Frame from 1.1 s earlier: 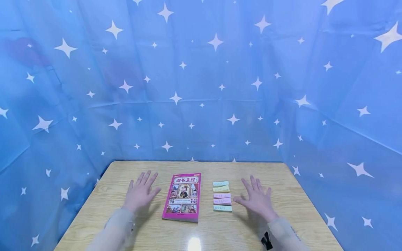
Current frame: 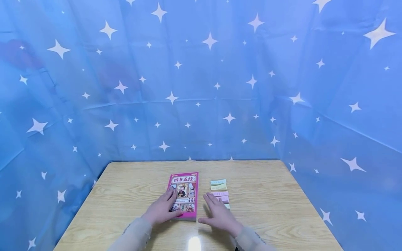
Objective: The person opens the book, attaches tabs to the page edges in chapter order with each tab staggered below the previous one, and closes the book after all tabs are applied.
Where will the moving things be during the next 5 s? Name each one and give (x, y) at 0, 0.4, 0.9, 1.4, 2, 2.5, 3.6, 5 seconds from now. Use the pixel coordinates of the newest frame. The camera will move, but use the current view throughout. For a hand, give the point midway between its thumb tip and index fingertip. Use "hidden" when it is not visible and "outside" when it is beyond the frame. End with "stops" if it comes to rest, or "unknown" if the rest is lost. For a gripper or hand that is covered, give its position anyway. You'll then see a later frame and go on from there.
left hand: (183, 202) (186, 207) (189, 207) (191, 204) (192, 204) (191, 201) (189, 208) (190, 206)

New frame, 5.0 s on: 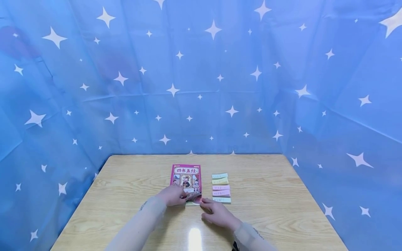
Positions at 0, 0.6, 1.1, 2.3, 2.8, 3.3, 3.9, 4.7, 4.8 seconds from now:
left hand: (191, 201) (190, 204) (189, 201) (192, 204) (195, 203) (203, 199) (204, 196) (199, 191) (199, 190)

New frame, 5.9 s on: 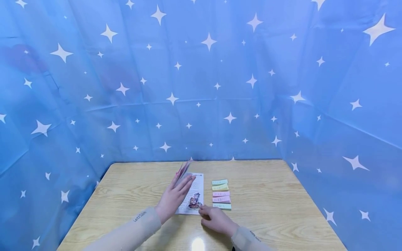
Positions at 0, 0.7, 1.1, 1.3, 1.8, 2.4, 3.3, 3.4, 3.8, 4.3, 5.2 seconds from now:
pink illustrated book: (185, 192) (178, 190) (178, 191) (176, 190) (175, 191) (175, 192) (180, 196) stops
left hand: (189, 190) (180, 198) (182, 196) (181, 194) (180, 188) (177, 186) unknown
right hand: (204, 216) (204, 216) (204, 215) (204, 215) (203, 215) (203, 215) (194, 211) (194, 210) (191, 209) (185, 207) (183, 196)

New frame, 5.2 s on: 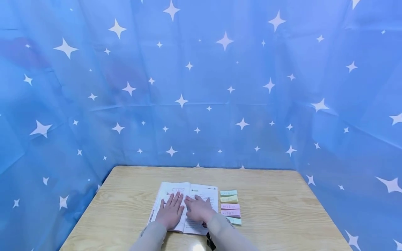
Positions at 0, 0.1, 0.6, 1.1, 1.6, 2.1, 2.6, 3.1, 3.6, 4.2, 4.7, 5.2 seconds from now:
right hand: (190, 207) (190, 205) (190, 201) (191, 194) (190, 191) (189, 204) (188, 210) (187, 213) (187, 221) (186, 234) (201, 242) (213, 241)

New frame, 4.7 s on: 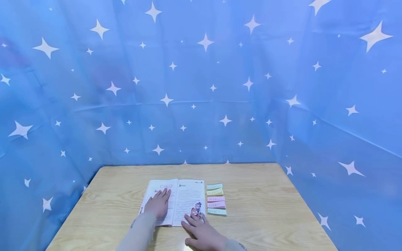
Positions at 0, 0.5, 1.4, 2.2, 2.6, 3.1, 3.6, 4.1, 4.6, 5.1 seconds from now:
light green sticky tab pad: (214, 187) (214, 187) (214, 187) (214, 187) (214, 187) (214, 187) (214, 185) (211, 181) (205, 178) (205, 178)
left hand: (174, 195) (179, 192) (192, 186) (211, 186) (212, 186) (213, 189) (211, 190) (208, 184) (203, 181) (202, 180)
right hand: (187, 233) (199, 231) (202, 228) (203, 227) (203, 228) (203, 228) (203, 228) (203, 228) (205, 225) (223, 179)

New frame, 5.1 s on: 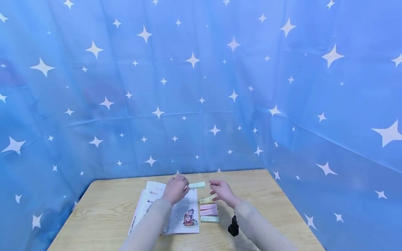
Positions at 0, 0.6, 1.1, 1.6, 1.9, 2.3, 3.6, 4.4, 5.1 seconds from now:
light green sticky tab pad: (197, 185) (197, 185) (197, 185) (197, 186) (196, 187) (197, 187) (197, 188) (213, 224) (213, 228)
single light green sticky tab: hidden hidden hidden (197, 184) (196, 185) (195, 185) (194, 180) (208, 180) (206, 183)
left hand: (193, 188) (193, 186) (193, 187) (194, 186) (193, 188) (194, 188) (194, 191) (209, 223) (208, 229)
right hand: (214, 184) (211, 184) (209, 183) (207, 181) (206, 183) (205, 183) (206, 178) (220, 180) (218, 182)

